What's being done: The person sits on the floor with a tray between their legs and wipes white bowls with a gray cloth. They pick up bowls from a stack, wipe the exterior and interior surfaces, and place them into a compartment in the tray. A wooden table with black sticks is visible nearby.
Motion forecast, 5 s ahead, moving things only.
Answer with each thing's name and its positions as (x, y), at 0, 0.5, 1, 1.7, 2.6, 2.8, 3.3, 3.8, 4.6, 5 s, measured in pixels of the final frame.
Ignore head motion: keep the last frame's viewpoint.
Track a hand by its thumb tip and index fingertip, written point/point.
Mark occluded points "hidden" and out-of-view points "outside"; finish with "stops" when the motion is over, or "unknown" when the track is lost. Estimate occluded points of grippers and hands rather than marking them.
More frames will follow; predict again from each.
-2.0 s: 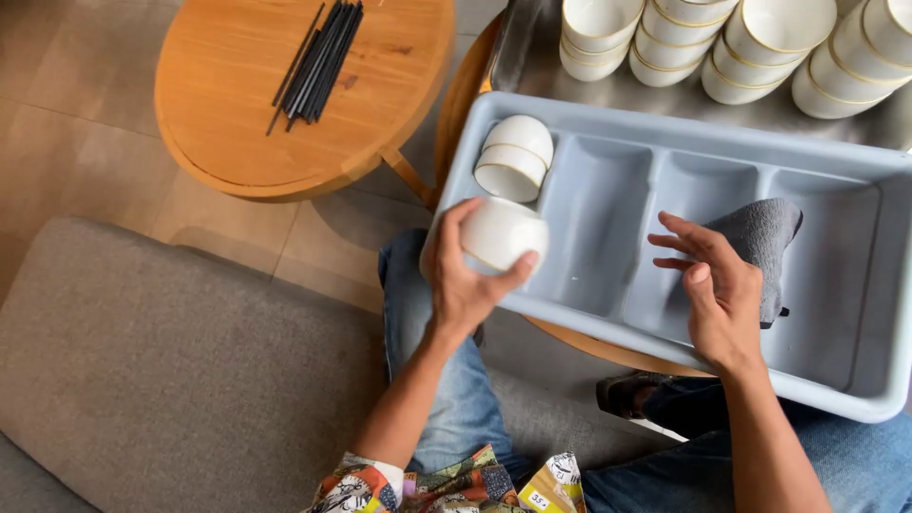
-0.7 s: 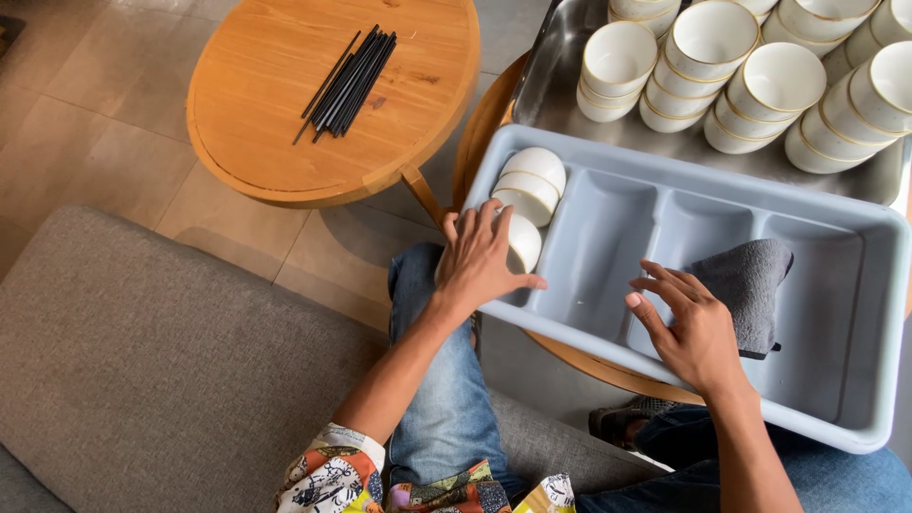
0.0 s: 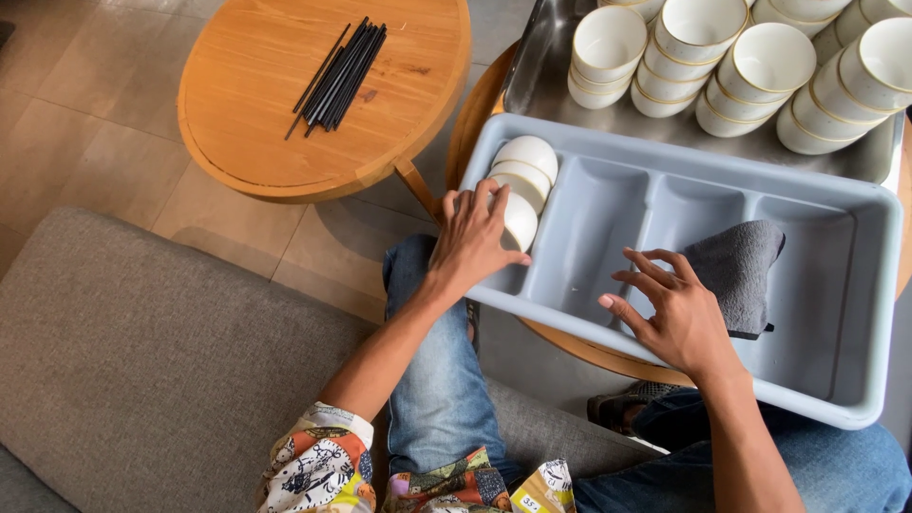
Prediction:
white bowl with gold rim: (517, 221) (519, 209) (515, 211) (521, 207) (526, 207) (529, 205) (529, 203) (531, 201) (521, 201) (516, 200)
left hand: (526, 262)/(505, 190) (526, 245)/(507, 176) (509, 258)/(512, 163) (498, 233)/(518, 159) (507, 226)/(534, 158) (504, 215)/(534, 155) (504, 212)/(519, 176) (498, 200)/(521, 177) (521, 177)/(526, 147) (528, 139)/(540, 125)

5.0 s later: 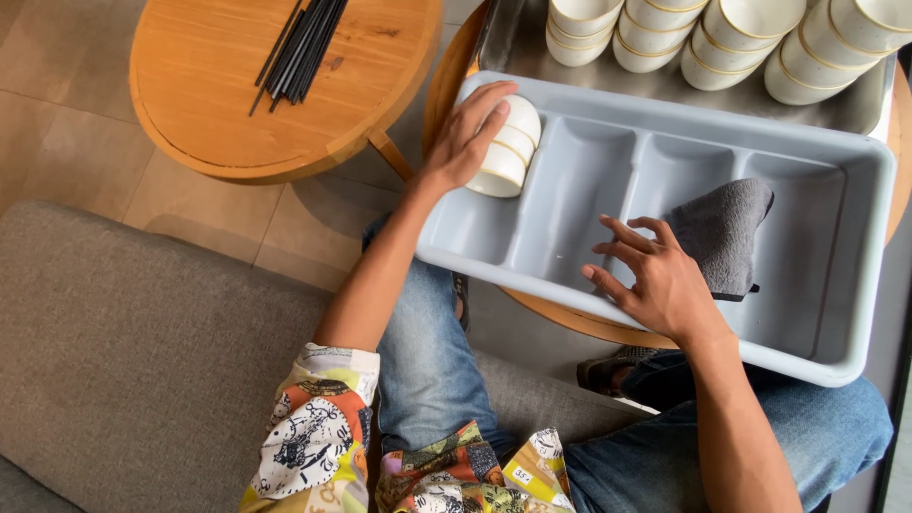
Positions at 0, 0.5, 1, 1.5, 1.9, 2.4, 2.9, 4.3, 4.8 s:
white bowl with gold rim: (499, 171) (499, 171) (508, 172) (504, 172) (500, 174) (473, 178) (492, 180) stops
white bowl with gold rim: (584, 13) (584, 13) (584, 13) (584, 13) (584, 13) (584, 13) (584, 13) outside outside
left hand: (503, 104)/(516, 87) (462, 191)/(457, 97) (458, 176)/(446, 100) (455, 172)/(449, 98) (449, 178)/(445, 96) (463, 124)/(435, 64) (547, 18)/(539, 32) (567, 49)/(577, 41) (572, 35)/(572, 37)
right hand: (589, 274)/(598, 258) (569, 240)/(577, 230) (521, 190)/(529, 160) (519, 170)/(510, 170) (511, 174)/(513, 150) (436, 226)/(443, 163) (367, 427)/(350, 423) (703, 245)/(742, 253) (707, 248)/(747, 256)

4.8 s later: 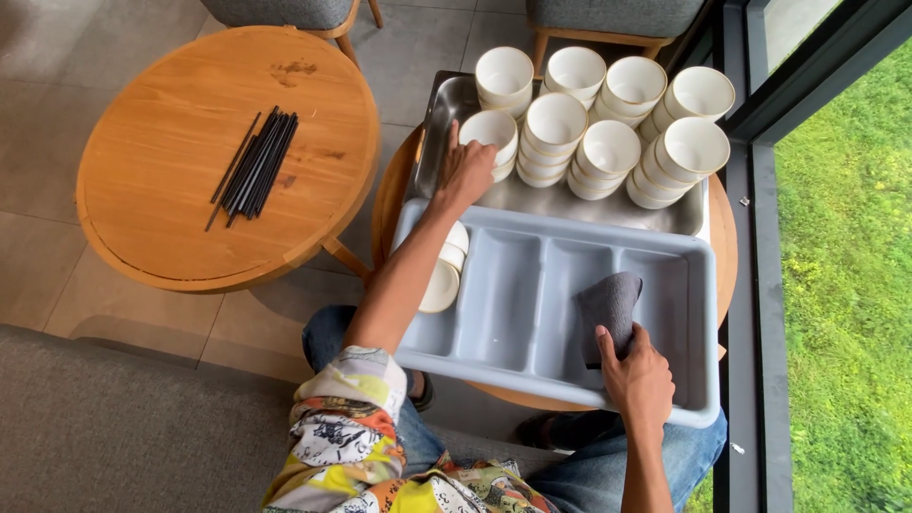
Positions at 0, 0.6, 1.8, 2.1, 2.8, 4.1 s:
white bowl with gold rim: (489, 137) (476, 260) (485, 456) (496, 442) (511, 339) (515, 310)
gray cloth: (610, 312) (612, 314) (620, 316) (655, 316) (553, 319) (585, 328)
left hand: (487, 163)/(487, 165) (442, 264)/(452, 238) (471, 425)/(544, 476) (461, 420)/(541, 421) (525, 354)/(476, 265) (482, 306)/(505, 286)
right hand: (601, 328)/(632, 327) (598, 336)/(637, 328) (619, 342)/(650, 324) (658, 336)/(689, 325) (564, 379)/(563, 343) (556, 336)/(559, 312)

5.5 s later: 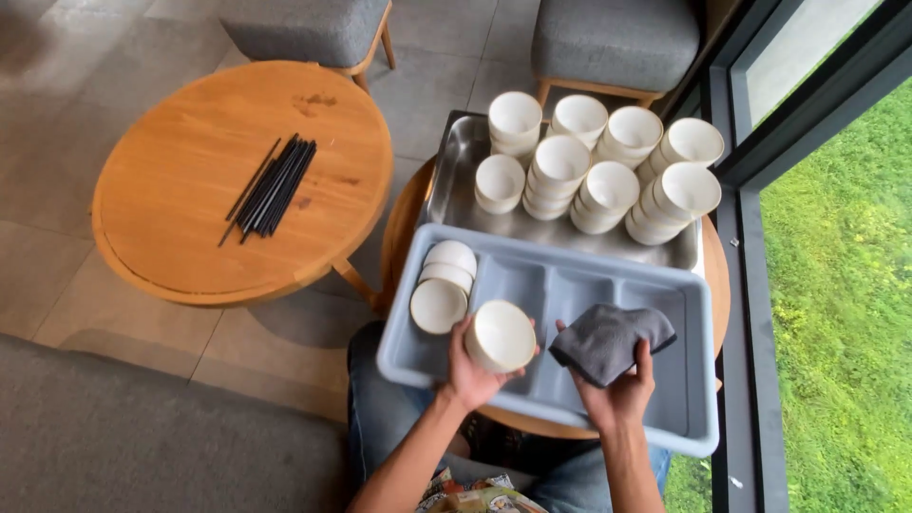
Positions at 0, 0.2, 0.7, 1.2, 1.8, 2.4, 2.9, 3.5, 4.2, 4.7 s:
white bowl with gold rim: (500, 336) (499, 335) (502, 339) (495, 348) (518, 345) (531, 358) (498, 349) (503, 345) (509, 323) (501, 322)
gray cloth: (610, 341) (611, 339) (600, 352) (523, 337) (547, 345) (549, 408) (561, 329) (539, 337) (538, 344) (525, 329)
left hand: (470, 314)/(520, 316) (467, 314)/(514, 312) (471, 312)/(503, 311) (482, 325)/(509, 314) (519, 322)/(533, 313) (541, 371)/(544, 320) (490, 329)/(496, 312) (508, 331)/(511, 312) (513, 298)/(520, 292) (500, 294)/(519, 291)
right hand: (646, 341)/(607, 315) (627, 341)/(605, 319) (595, 346)/(588, 344) (520, 364)/(517, 335) (539, 369)/(532, 370) (533, 367)/(532, 379) (553, 348)/(554, 331) (473, 406)/(497, 363) (532, 343)/(552, 302) (517, 349)/(523, 328)

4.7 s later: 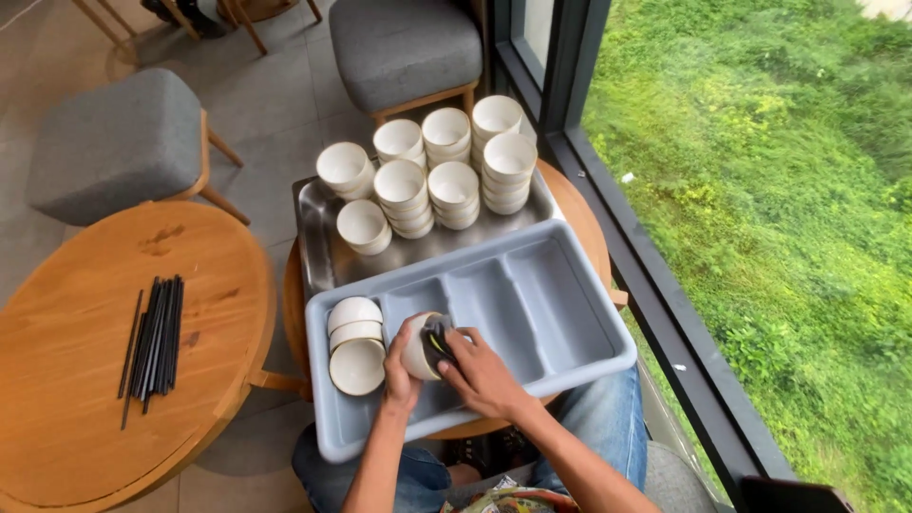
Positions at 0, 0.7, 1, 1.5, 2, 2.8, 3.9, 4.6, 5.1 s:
white bowl with gold rim: (423, 346) (441, 333) (448, 348) (436, 363) (448, 354) (447, 352) (420, 293) (420, 290) (414, 286)
gray cloth: (439, 342) (458, 342) (489, 347) (496, 382) (506, 375) (486, 382) (439, 304) (430, 285) (423, 290)
left hand: (407, 323)/(426, 310) (426, 321)/(447, 301) (444, 337)/(457, 316) (424, 359)/(438, 324) (444, 358)/(450, 322) (430, 340)/(446, 316) (391, 265)/(410, 259) (394, 264)/(410, 253) (391, 268)/(404, 250)
right hand: (440, 364)/(438, 342) (465, 348)/(456, 320) (474, 350)/(481, 320) (493, 360)/(500, 363) (490, 348)/(481, 325) (473, 352)/(458, 338) (425, 321)/(416, 290) (419, 291)/(418, 272) (412, 300)/(403, 277)

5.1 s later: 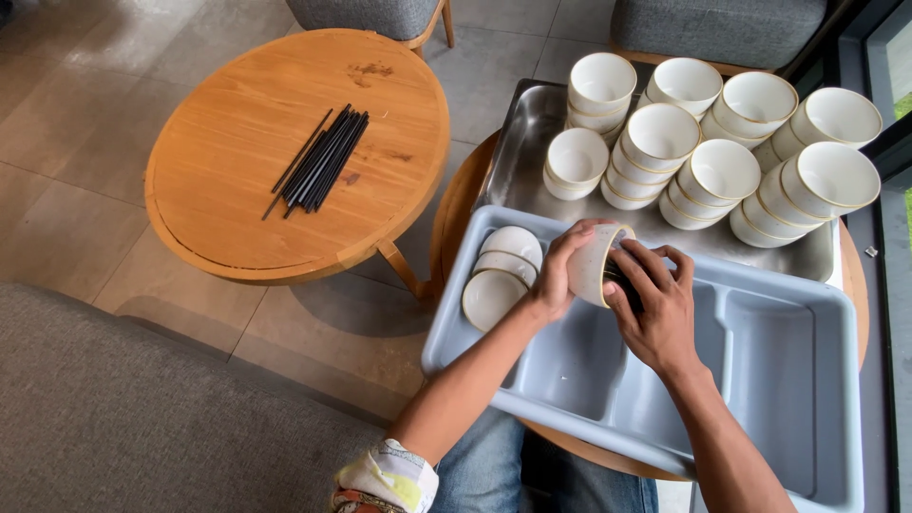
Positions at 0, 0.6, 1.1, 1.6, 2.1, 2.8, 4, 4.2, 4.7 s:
gray cloth: (626, 278) (633, 283) (633, 284) (635, 284) (634, 284) (610, 312) (637, 272) (635, 281) (631, 292)
right hand: (606, 280)/(608, 248) (607, 279)/(618, 256) (610, 277)/(618, 258) (613, 276)/(617, 257) (611, 275)/(617, 257) (570, 332)/(587, 277) (649, 282)/(640, 261) (635, 279)/(622, 265) (609, 292)/(620, 258)

